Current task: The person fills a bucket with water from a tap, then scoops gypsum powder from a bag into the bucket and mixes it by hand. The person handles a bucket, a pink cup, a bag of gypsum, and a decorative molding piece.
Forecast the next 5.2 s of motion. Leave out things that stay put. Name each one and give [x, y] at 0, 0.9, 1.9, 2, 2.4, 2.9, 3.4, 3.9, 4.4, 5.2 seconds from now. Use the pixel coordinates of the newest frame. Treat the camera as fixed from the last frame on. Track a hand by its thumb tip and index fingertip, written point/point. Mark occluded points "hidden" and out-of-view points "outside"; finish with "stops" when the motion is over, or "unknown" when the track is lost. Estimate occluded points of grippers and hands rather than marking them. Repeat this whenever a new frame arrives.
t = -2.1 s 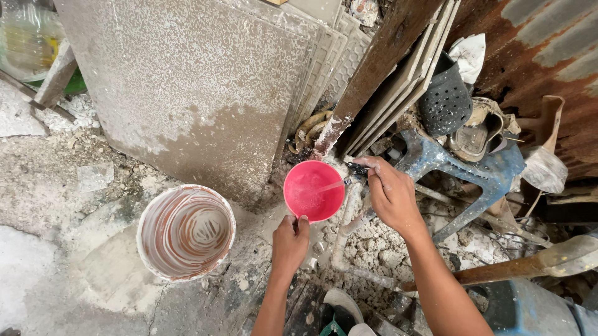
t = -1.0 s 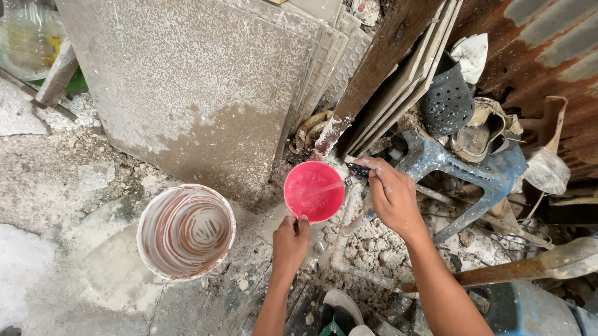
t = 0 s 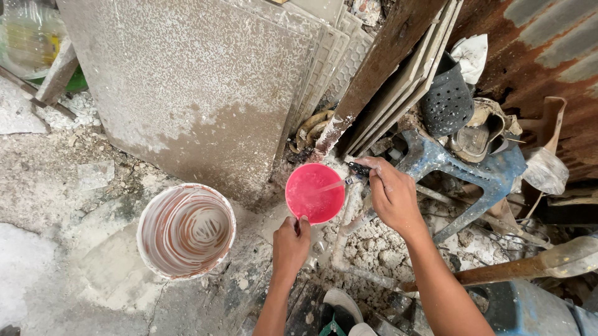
black tap handle: [360, 169] [360, 169] [360, 169] [360, 169] [360, 173] [368, 190] [376, 196] stops
right hand: [376, 172]/[361, 161] [378, 174]/[360, 160] [376, 172]/[358, 159] [376, 172]/[359, 160] [377, 174]/[358, 166] [379, 181]/[366, 189] [383, 187]/[375, 192] [381, 182]/[372, 190] stops

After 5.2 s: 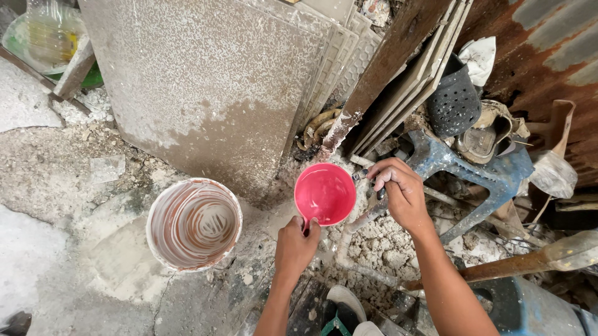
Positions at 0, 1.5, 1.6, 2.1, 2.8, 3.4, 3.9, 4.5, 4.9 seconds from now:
pink plastic cup with handle: [325, 194] [295, 189] [275, 189] [167, 229] [145, 230] [210, 54] [356, 5] stops
white bucket with orange streaks: [194, 224] [194, 224] [194, 224] [194, 224] [194, 224] [194, 224] [194, 224] [178, 228] [158, 248]
black tap handle: [381, 192] [375, 181] [375, 181] [375, 181] [375, 181] [375, 181] hidden hidden hidden
left hand: [315, 221]/[309, 234] [282, 217]/[275, 231] [263, 220]/[256, 232] [173, 258]/[165, 270] [167, 251]/[156, 258] [211, 131]/[210, 105] unknown
right hand: [389, 180]/[379, 187] [387, 176]/[378, 186] [387, 178]/[378, 187] [240, 237]/[238, 231] [260, 219]/[255, 216] [329, 222]/[315, 212] [309, 232]/[298, 227] [164, 191]/[157, 182] [166, 195]/[160, 188]

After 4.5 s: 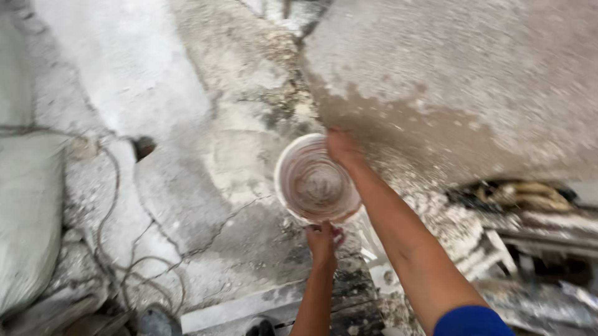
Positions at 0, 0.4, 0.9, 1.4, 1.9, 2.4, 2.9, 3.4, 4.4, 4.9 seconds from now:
white bucket with orange streaks: [320, 179] [309, 191] hidden hidden hidden hidden hidden hidden outside outside
left hand: [328, 201]/[323, 207] [288, 206]/[294, 220] unknown
right hand: [323, 138]/[321, 124] [341, 149]/[336, 138] [359, 26]/[340, 64] unknown

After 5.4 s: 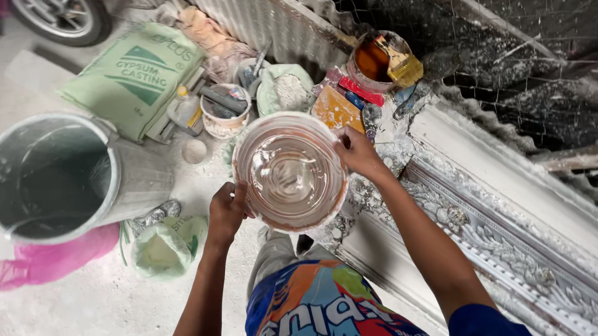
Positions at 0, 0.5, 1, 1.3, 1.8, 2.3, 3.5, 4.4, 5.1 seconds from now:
white bucket with orange streaks: [291, 172] [308, 131] [314, 133] [309, 135] [306, 134] [309, 135] [331, 133] [332, 120] [383, 162]
small rectangular plastic container: hidden hidden hidden [360, 175] [376, 130] [358, 93] stops
left hand: [244, 181]/[246, 197] [266, 136]/[265, 151] [272, 143]/[275, 152] [265, 145]/[270, 157] [260, 143]/[267, 152] [263, 144]/[269, 153] [285, 148]/[292, 160] [295, 124]/[293, 130] [341, 165]/[337, 170]
right hand: [334, 143]/[334, 139] [353, 111]/[353, 107] [364, 112]/[365, 109] [362, 179]/[369, 181] [390, 140]/[392, 145] [363, 101]/[367, 100] [381, 108]/[387, 100] [367, 134]/[364, 136] [418, 185]/[411, 187]

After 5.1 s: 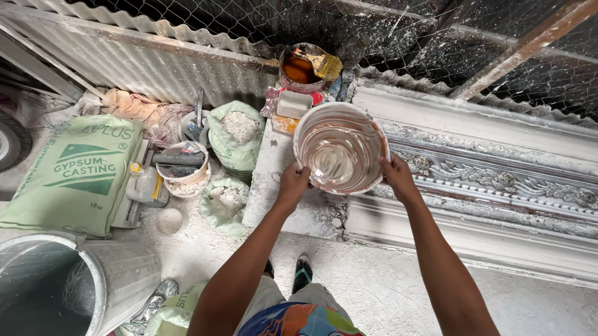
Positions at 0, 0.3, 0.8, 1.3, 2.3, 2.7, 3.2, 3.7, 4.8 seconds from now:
open green bag of gypsum powder: [176, 315] [176, 315] [176, 315] [176, 315] [178, 332] outside [212, 320] [264, 225] [301, 207]
left hand: [309, 165]/[307, 172] [312, 152]/[310, 160] [319, 151]/[316, 161] [241, 233]/[247, 233] outside outside [129, 326]/[138, 319] [166, 196]/[175, 183] [275, 150]/[266, 146]
right hand: [377, 153]/[373, 158] [379, 151]/[374, 156] [378, 141]/[376, 151] [316, 190]/[322, 172] outside/[176, 314] [187, 312]/[191, 310] [264, 324]/[259, 303] [341, 270]/[335, 239] [334, 253]/[341, 250]

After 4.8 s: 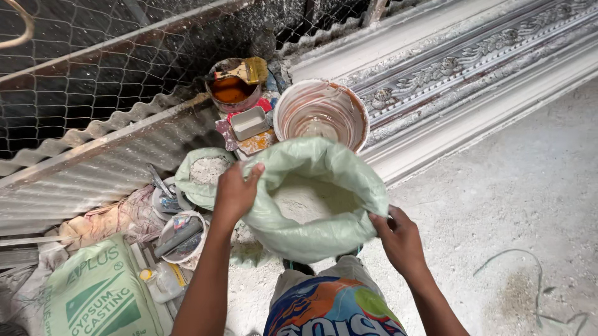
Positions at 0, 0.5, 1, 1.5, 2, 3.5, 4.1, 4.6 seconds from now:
open green bag of gypsum powder: [313, 199] [315, 210] [304, 207] [312, 209] [312, 201] [308, 208] stops
left hand: [262, 169]/[250, 172] [236, 173]/[247, 173] [257, 195]/[243, 195] [237, 199]/[252, 198] [252, 181]/[253, 179] [266, 189]/[263, 176] [261, 190]/[255, 179] [254, 186]/[253, 179]
right hand: [374, 216]/[376, 209] [388, 218]/[371, 209] [349, 200]/[354, 199] [384, 170]/[370, 164] [372, 176]/[380, 167] [297, 194]/[282, 199] [292, 186]/[279, 192] [319, 166]/[298, 167]

